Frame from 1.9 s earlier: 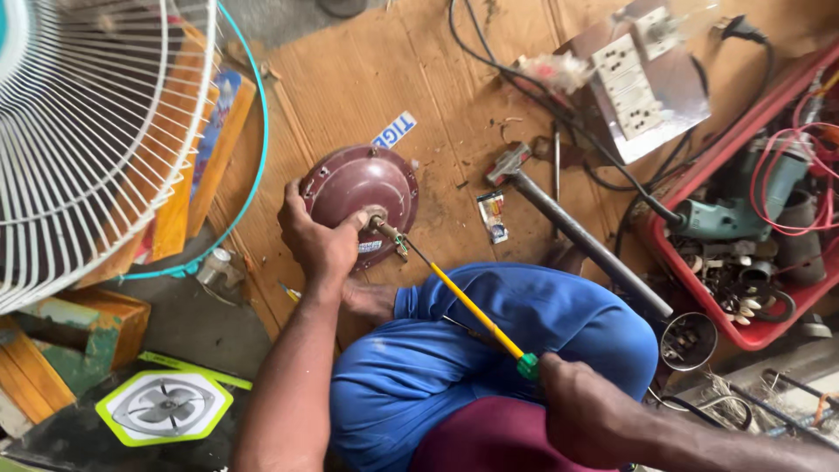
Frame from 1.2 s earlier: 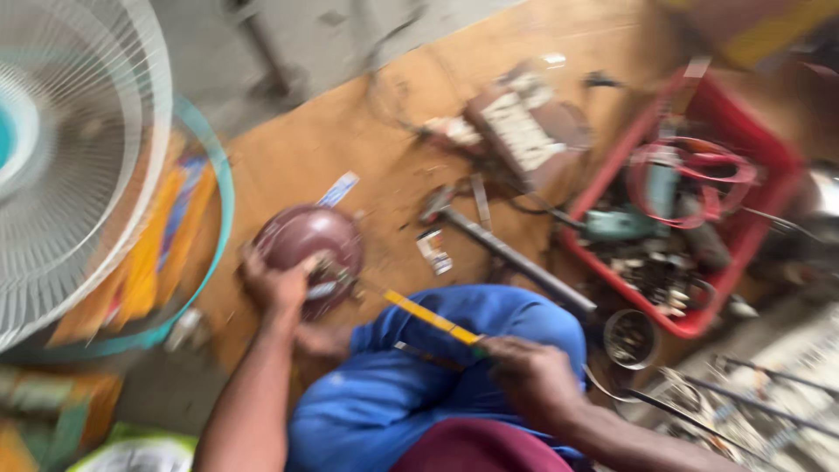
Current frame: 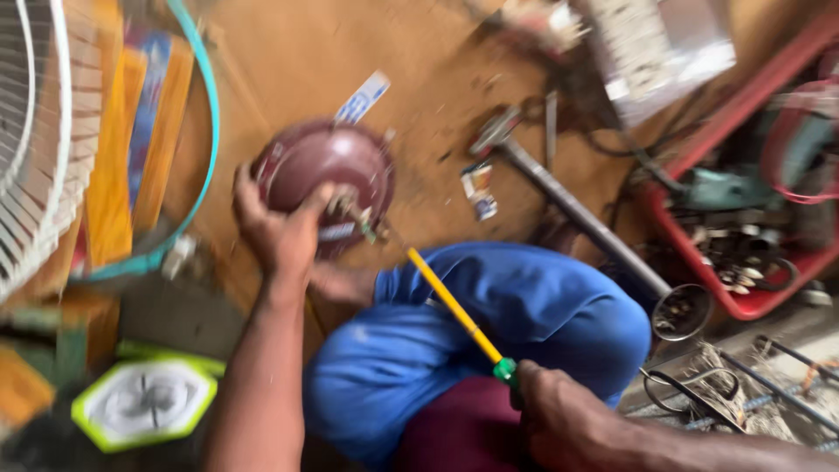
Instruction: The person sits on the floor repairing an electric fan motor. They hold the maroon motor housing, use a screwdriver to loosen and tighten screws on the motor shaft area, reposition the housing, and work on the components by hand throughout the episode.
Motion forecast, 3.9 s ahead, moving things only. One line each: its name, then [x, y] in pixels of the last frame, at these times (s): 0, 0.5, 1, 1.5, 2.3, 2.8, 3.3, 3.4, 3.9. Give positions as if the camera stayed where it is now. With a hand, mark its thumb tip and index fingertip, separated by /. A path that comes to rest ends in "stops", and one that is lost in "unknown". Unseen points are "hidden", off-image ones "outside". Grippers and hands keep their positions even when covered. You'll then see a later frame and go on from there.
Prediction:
maroon fan motor housing: [324, 184] [319, 185] [318, 186] [317, 188] [333, 162] [338, 160] stops
long yellow screwdriver with green handle: [461, 317] [470, 324] [477, 329] [474, 327] [493, 277] [487, 284] [485, 282] [484, 281] [482, 290]
left hand: [327, 189]/[245, 163] [326, 196]/[244, 163] [322, 197]/[248, 160] [321, 197]/[245, 157] [342, 165]/[264, 138] [349, 169]/[267, 140] stops
right hand: [524, 396]/[524, 394] [556, 441]/[547, 417] [560, 451]/[547, 426] [550, 453]/[539, 427] [555, 324]/[542, 298] [552, 336]/[544, 307] [550, 333]/[542, 303] [548, 332]/[541, 302] [545, 340]/[548, 309]

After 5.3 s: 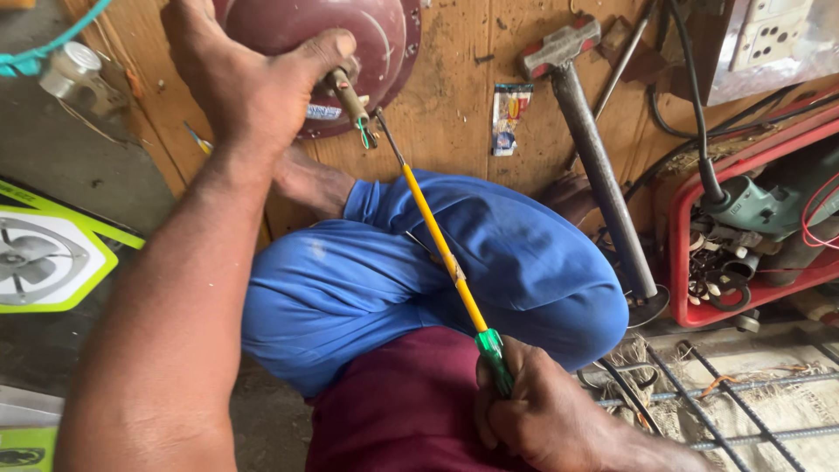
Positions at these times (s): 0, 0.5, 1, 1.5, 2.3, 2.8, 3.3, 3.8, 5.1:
maroon fan motor housing: [319, 39] [322, 52] [331, 18] [464, 81] [388, 73] [389, 85] [389, 85] [385, 84] [371, 65]
long yellow screwdriver with green handle: [448, 260] [448, 261] [482, 234] outside [783, 306] stops
hammer with metal handle: [600, 164] [600, 164] [600, 164] [600, 164] [600, 164] [600, 164] [600, 164] [600, 164] [573, 68]
left hand: [342, 50]/outside [331, 53]/[237, 5] [344, 55]/outside [495, 147]/[479, 68] [419, 76]/outside [430, 110]/[331, 38] [430, 111]/[334, 37] [422, 111]/[327, 39] [413, 122]/[369, 30]
right hand: [500, 416]/[487, 388] [500, 430]/[484, 388] [534, 338]/[530, 322] [753, 278]/[775, 275] [553, 95]/[537, 85] [478, 29]/[481, 29] [481, 45]/[479, 7] [475, 18]/[474, 33] [528, 67]/[586, 11]

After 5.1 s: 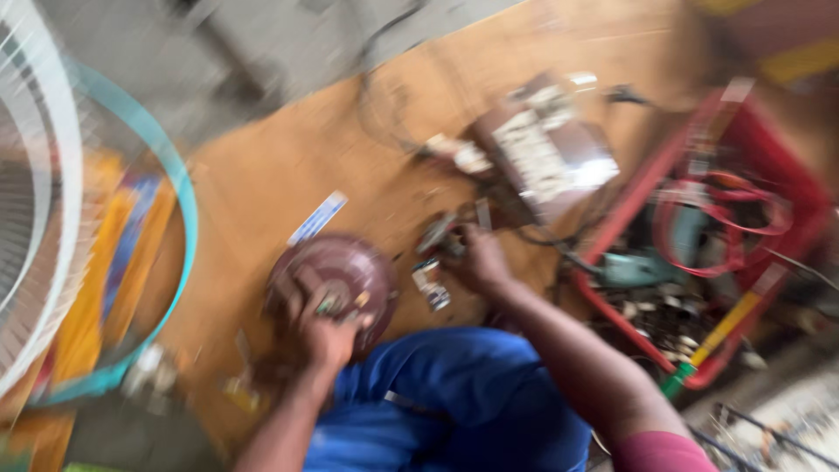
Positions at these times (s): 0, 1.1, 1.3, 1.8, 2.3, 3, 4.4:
maroon fan motor housing: [333, 288] [336, 287] [337, 286] [330, 286] [331, 287] [346, 292] [314, 294]
hammer with metal handle: [452, 239] [353, 275] [354, 282] [366, 263] [382, 249] hidden [478, 276]
small yellow-handled screwdriver: [417, 406] [417, 406] [417, 406] [417, 406] [417, 406] [417, 406] [448, 390]
left hand: [375, 312]/[325, 269] [379, 314]/[314, 272] [375, 313]/[316, 266] [367, 321]/[307, 271] [357, 316]/[311, 277] [426, 291]/[417, 311] [359, 292]/[341, 317]
right hand: [425, 249]/[441, 209] [365, 287]/[357, 263] [366, 296]/[359, 277] [381, 280]/[377, 253] [393, 270]/[389, 243] [335, 264]/[326, 234] [471, 414]/[465, 393]

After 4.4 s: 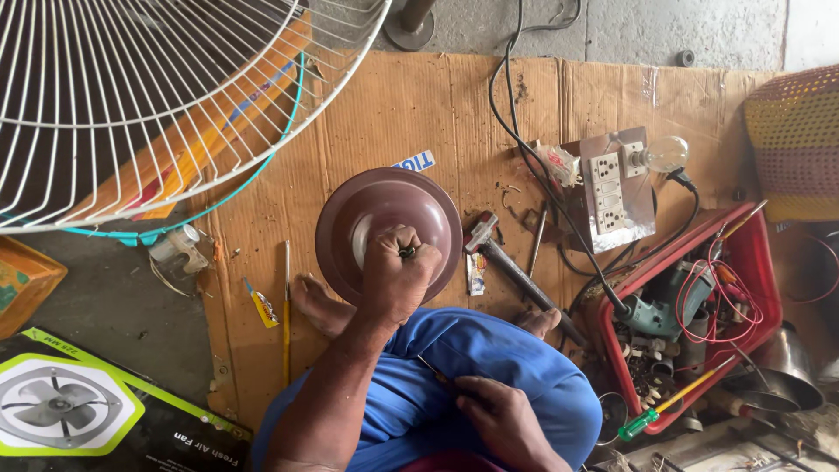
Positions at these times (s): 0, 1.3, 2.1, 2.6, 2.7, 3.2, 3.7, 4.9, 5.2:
maroon fan motor housing: [388, 236] [382, 241] [378, 240] [382, 243] [383, 243] [398, 247] [413, 265] [417, 301] [416, 300]
small yellow-handled screwdriver: [440, 375] [432, 381] [482, 388] [473, 339] [473, 335] [469, 338] [462, 349] stops
left hand: [430, 250]/[408, 267] [423, 257]/[402, 274] [416, 257]/[393, 274] [423, 257]/[397, 275] [424, 259]/[402, 276] [447, 257]/[426, 276] [458, 243]/[451, 249] [434, 251]/[408, 221] [432, 253]/[417, 231]
right hand: [465, 401]/[461, 381] [439, 392]/[440, 388] [467, 394]/[464, 386] [449, 317]/[443, 295] [448, 312]/[441, 289] [458, 311]/[447, 305] [452, 309]/[450, 318] [442, 317]/[437, 329] [440, 316]/[436, 327]

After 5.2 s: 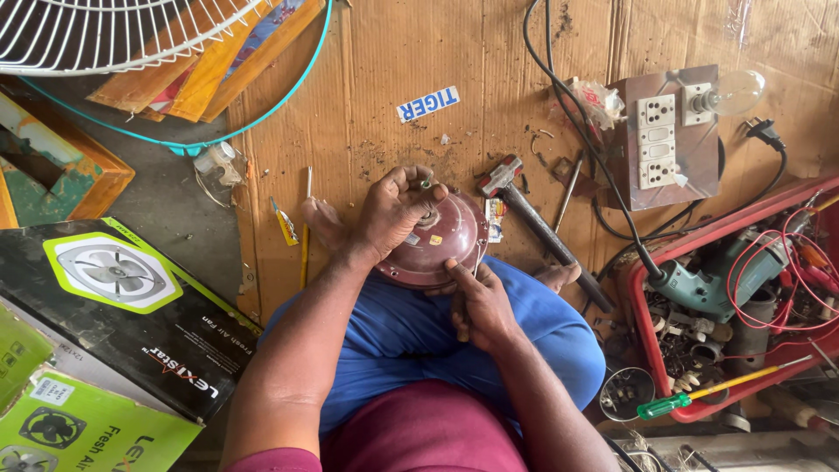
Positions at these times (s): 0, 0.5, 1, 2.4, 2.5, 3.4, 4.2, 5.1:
small yellow-handled screwdriver: [471, 295] [471, 293] [467, 303] [465, 205] [465, 206] [458, 156] [471, 159] [467, 196]
left hand: [445, 188]/[437, 169] [434, 182]/[438, 174] [438, 175]/[440, 191] [442, 184]/[442, 184] [443, 184]/[443, 184] [439, 185]/[442, 191] [443, 194]/[442, 197] [436, 196]/[437, 188]
right hand: [454, 259]/[451, 271] [454, 260]/[451, 272] [453, 261]/[442, 275] [475, 209]/[484, 191] [474, 208]/[484, 190] [439, 145]/[458, 139] [445, 157]/[459, 159] [441, 197]/[454, 192]

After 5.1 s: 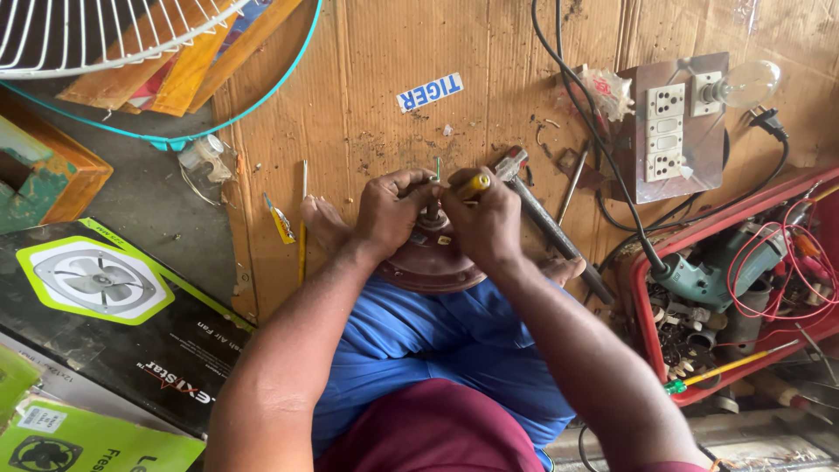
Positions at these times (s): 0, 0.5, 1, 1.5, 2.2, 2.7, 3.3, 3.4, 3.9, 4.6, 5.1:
small yellow-handled screwdriver: [469, 189] [527, 151] [473, 182] [458, 180] [469, 181] [474, 176] [456, 219] [459, 219] [555, 178] [468, 224] [467, 229]
left hand: [437, 189]/[438, 180] [437, 185]/[444, 182] [439, 188]/[437, 174] [438, 185]/[435, 171] [439, 185]/[440, 167] [435, 182]/[440, 167] [433, 182]/[441, 167] [434, 182]/[442, 165] [445, 220]/[432, 157] [447, 223]/[431, 154] [443, 182]/[429, 166]
right hand: [443, 190]/[455, 185] [493, 160]/[495, 157] [448, 202]/[456, 201] [444, 194]/[449, 209] [451, 199]/[454, 206] [448, 187]/[457, 186] [442, 235]/[451, 224] [444, 236]/[454, 224] [542, 186]/[533, 178] [460, 230]/[469, 217] [456, 231]/[458, 219]

